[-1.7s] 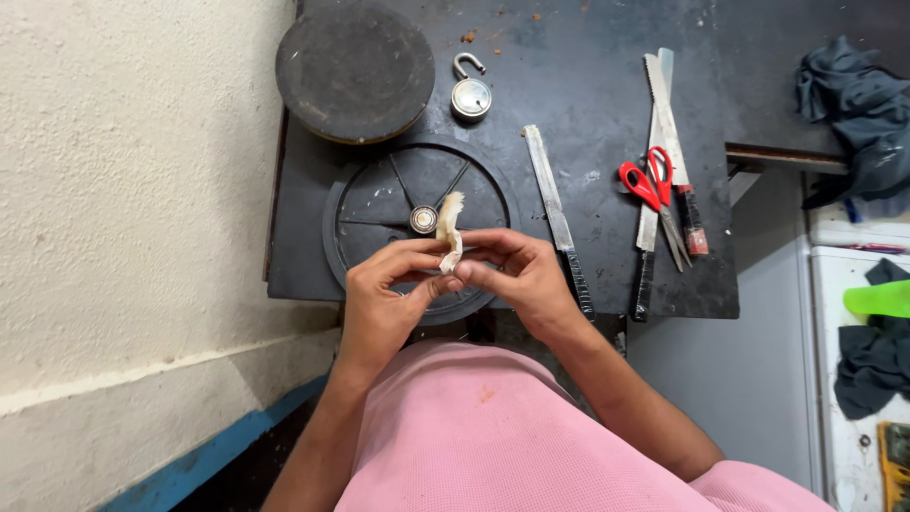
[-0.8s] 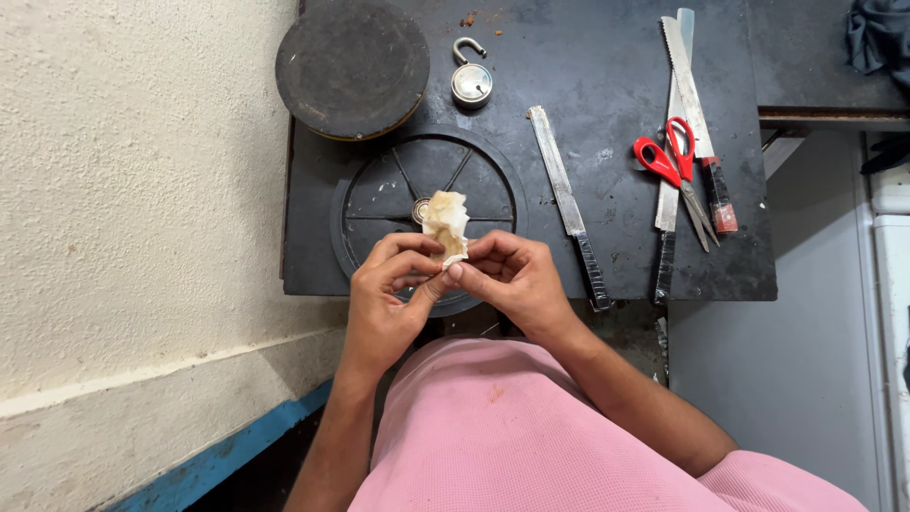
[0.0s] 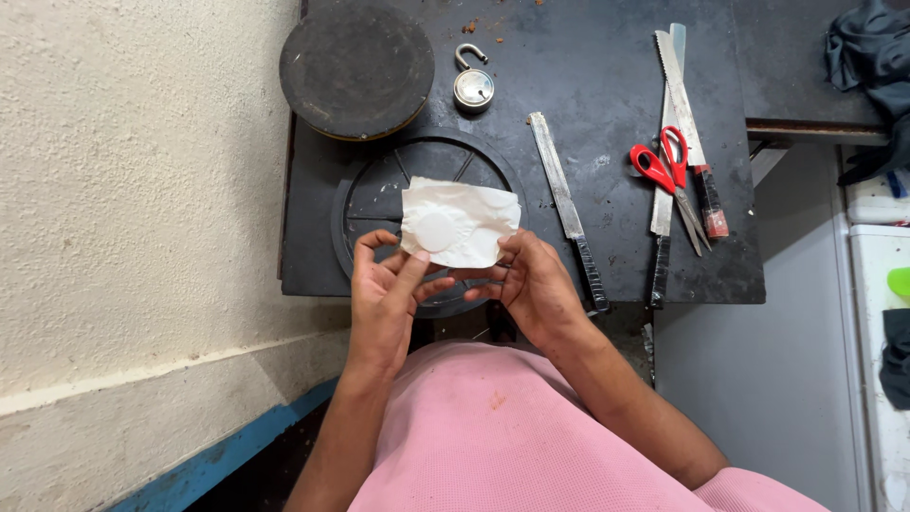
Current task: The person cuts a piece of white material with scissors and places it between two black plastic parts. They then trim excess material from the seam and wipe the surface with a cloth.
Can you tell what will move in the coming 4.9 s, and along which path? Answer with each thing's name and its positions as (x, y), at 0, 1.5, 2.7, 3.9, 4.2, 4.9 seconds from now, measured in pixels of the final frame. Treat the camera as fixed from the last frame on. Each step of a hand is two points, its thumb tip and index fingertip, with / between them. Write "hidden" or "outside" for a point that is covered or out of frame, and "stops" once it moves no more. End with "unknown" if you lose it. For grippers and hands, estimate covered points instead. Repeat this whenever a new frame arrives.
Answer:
white stained piece of material: (458, 223) (445, 212) (342, 222) (395, 218) (388, 224) (392, 230)
red-handled scissors: (671, 182) (698, 167) (589, 214) (482, 281) (481, 287) (595, 256)
left hand: (419, 254)/(401, 236) (463, 229)/(445, 206) (343, 237)/(324, 212) (393, 225)/(391, 212) (396, 232)/(389, 221) (410, 231)/(407, 224)
right hand: (505, 240)/(476, 233) (738, 153)/(743, 139) (591, 251)/(596, 226) (466, 326)/(465, 314) (460, 330)/(473, 325) (567, 253)/(576, 265)

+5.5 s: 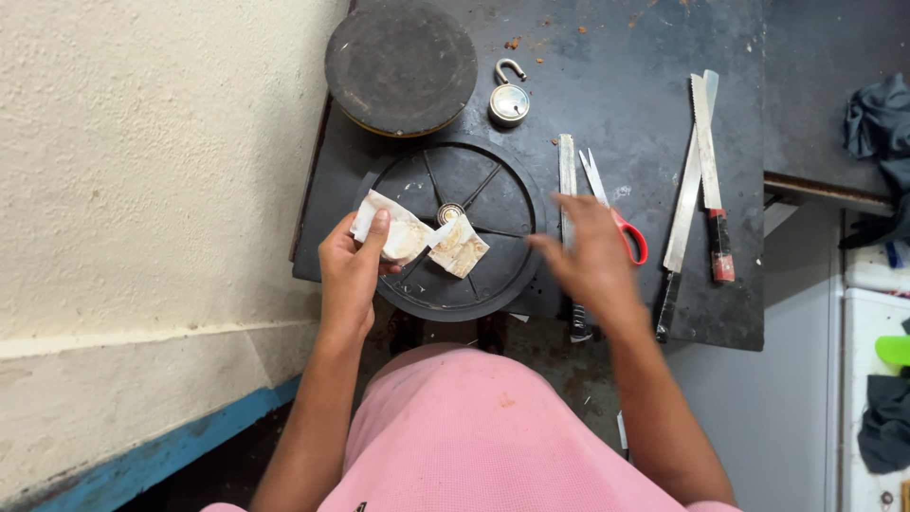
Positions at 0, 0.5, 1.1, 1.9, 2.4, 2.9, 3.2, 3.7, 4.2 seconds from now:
white stained piece of material: (392, 229) (414, 207) (438, 205) (439, 199) (498, 176) (475, 197) (484, 210) (466, 196) (477, 212)
red-handled scissors: (611, 213) (611, 213) (611, 213) (611, 213) (611, 213) (606, 210) (610, 213) (538, 273) (524, 264)
stained white offcut: (458, 247) (395, 331) hidden hidden hidden hidden hidden hidden hidden
left hand: (383, 213)/(394, 220) (407, 207)/(395, 195) (435, 203)/(417, 187) (430, 196)/(424, 185) (464, 179)/(444, 161) (469, 206)/(471, 191) (479, 205)/(480, 207) (461, 190)/(461, 179) (477, 205)/(482, 203)
right hand: (532, 243)/(557, 197) (451, 285)/(458, 258) (460, 212)/(472, 189) (458, 204)/(456, 184) (514, 196)/(507, 196) (620, 234)/(629, 217) (607, 237)/(626, 204) (546, 309)/(512, 270) (512, 304)/(506, 255)

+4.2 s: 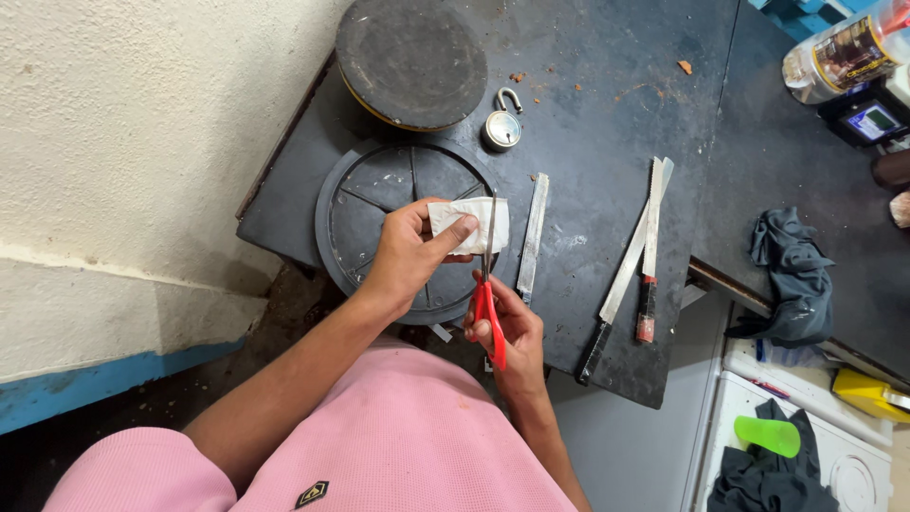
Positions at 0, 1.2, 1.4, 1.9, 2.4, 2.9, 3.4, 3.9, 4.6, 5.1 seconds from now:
white stained piece of material: (466, 225) (445, 224) (437, 225) (435, 218) (431, 220) (432, 228) (433, 232) (443, 242) hidden hidden
red-handled scissors: (486, 289) (571, 272) stops
yellow turntable base with black underside: (411, 61) (411, 61) (411, 61) (411, 61) (411, 61) (412, 63) (393, 140) (404, 180) (423, 206) (427, 206)
left hand: (470, 218)/(472, 218) (438, 229)/(450, 210) (441, 258)/(445, 230) (430, 246)/(444, 226) (432, 231)/(423, 182) (414, 48)/(397, 39) (356, 156)/(370, 161) (375, 193)/(375, 197) (421, 206)/(406, 175) (412, 207)/(401, 179)
right hand: (478, 323)/(477, 275) (564, 293)/(588, 276) (555, 302)/(578, 283) (451, 226)/(454, 212) (434, 222)/(440, 203) (435, 230)/(441, 210) (432, 241)/(444, 214) (437, 246)/(452, 219) (456, 248)/(463, 233) (709, 120)/(708, 105)

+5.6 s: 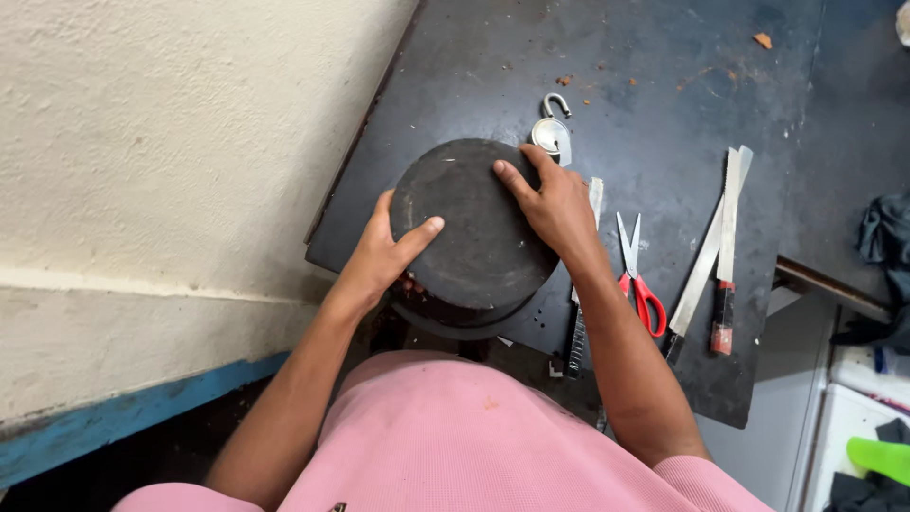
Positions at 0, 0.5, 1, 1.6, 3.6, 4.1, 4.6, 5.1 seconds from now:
large black ribbed turntable plate: (464, 292) (464, 292) (464, 292) (464, 292) (464, 292) (464, 292) (464, 292) (473, 273)
yellow turntable base with black underside: (473, 225) (472, 215) (469, 211) (477, 221) hidden hidden (478, 198) (473, 212)
left hand: (437, 220)/(414, 185) (442, 142)/(419, 158) (445, 144)/(419, 161) (447, 153)/(421, 171) unknown

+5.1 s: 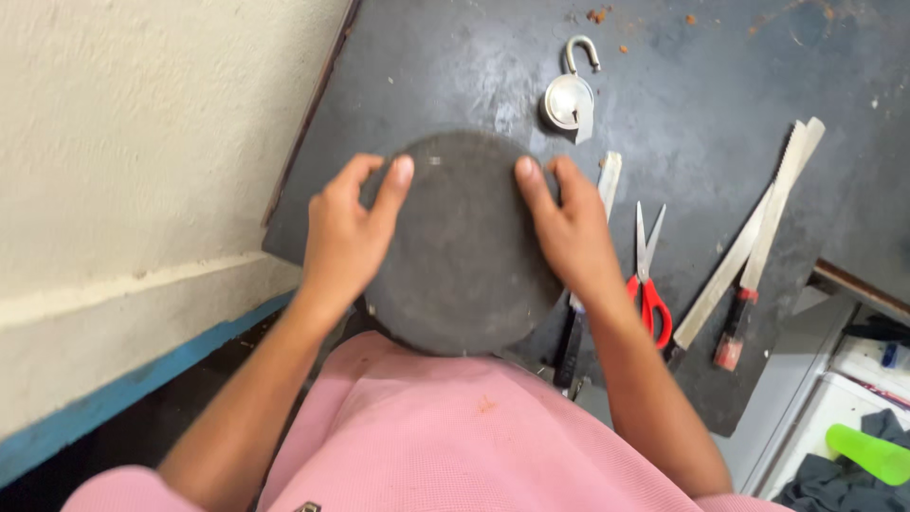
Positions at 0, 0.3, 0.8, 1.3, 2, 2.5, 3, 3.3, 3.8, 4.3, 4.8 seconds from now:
white stained piece of material: hidden hidden (467, 263) (443, 226) (450, 205) hidden hidden hidden hidden hidden hidden
large black ribbed turntable plate: (453, 267) (455, 312) (490, 280) (477, 230) (478, 220) (495, 171) (473, 128) (486, 72) (417, 141) (405, 175) (444, 271)
yellow turntable base with black underside: (462, 242) (467, 230) (409, 211) (376, 169) (392, 131) (374, 142) (418, 181) (443, 203) (412, 190) (368, 172) (302, 144)
left hand: (407, 167)/(391, 178) (413, 154)/(404, 165) (368, 162)/(401, 187) (354, 153)/(356, 200) (279, 122)/(371, 148) (295, 129)/(360, 121) (368, 73)/(366, 66) (374, 13)/(359, 2) (304, 94)/(307, 86) (299, 208)/(241, 170) (384, 469)/(364, 470)
right hand: (523, 168)/(541, 193) (532, 151)/(525, 167) (474, 137)/(454, 113) (424, 159)/(418, 116) (699, 90)/(597, 135) outside/(628, 53) (598, 60)/(583, 108) (627, 28)/(615, 60) (540, 103)/(528, 115) (588, 116)/(523, 97) (540, 177)/(460, 154)

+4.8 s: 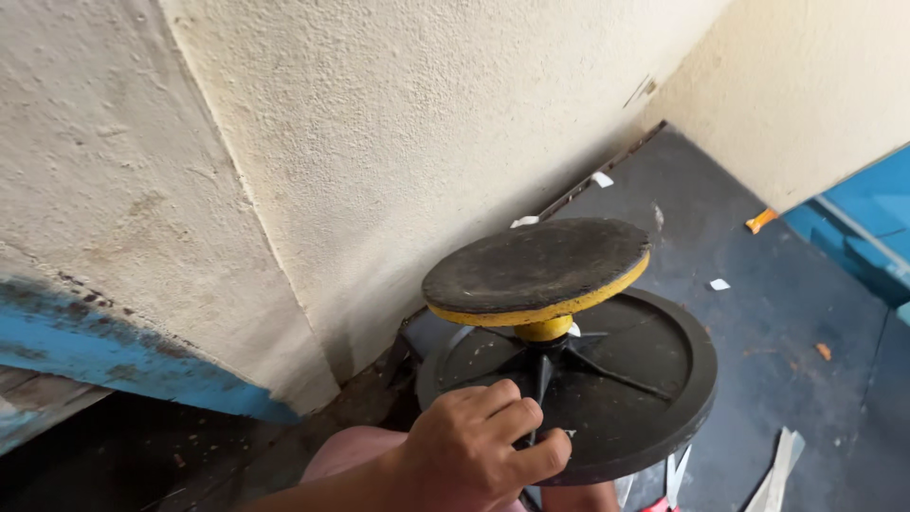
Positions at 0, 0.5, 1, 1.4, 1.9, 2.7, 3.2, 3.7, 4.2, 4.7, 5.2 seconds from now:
large black ribbed turntable plate: (569, 381) (495, 265) (509, 286) (417, 191) (415, 204) (406, 202) (475, 248) (507, 273) (493, 304) (492, 304) (496, 291)
yellow turntable base with black underside: (537, 273) (434, 198) (452, 202) (351, 96) (362, 116) (345, 113) (472, 362) (479, 359) (501, 358) (523, 356) (546, 354)
left hand: (543, 458)/(549, 436) (458, 318)/(414, 314) (479, 323)/(421, 330) (380, 227)/(327, 226) (384, 226)/(347, 214) (376, 230)/(328, 220) (394, 234)/(394, 235) (448, 231)/(444, 237) (441, 262)/(428, 266) (442, 263)/(429, 268) (434, 260)/(454, 280)
right hand: (631, 360)/(579, 329) (601, 237)/(561, 219) (617, 182)/(572, 181) (539, 121)/(500, 152) (534, 94)/(501, 120) (529, 113)/(489, 147) (574, 187)/(559, 196) (585, 234)/(571, 232) (571, 272)/(560, 268) (571, 276)/(561, 272) (606, 230)/(567, 233)

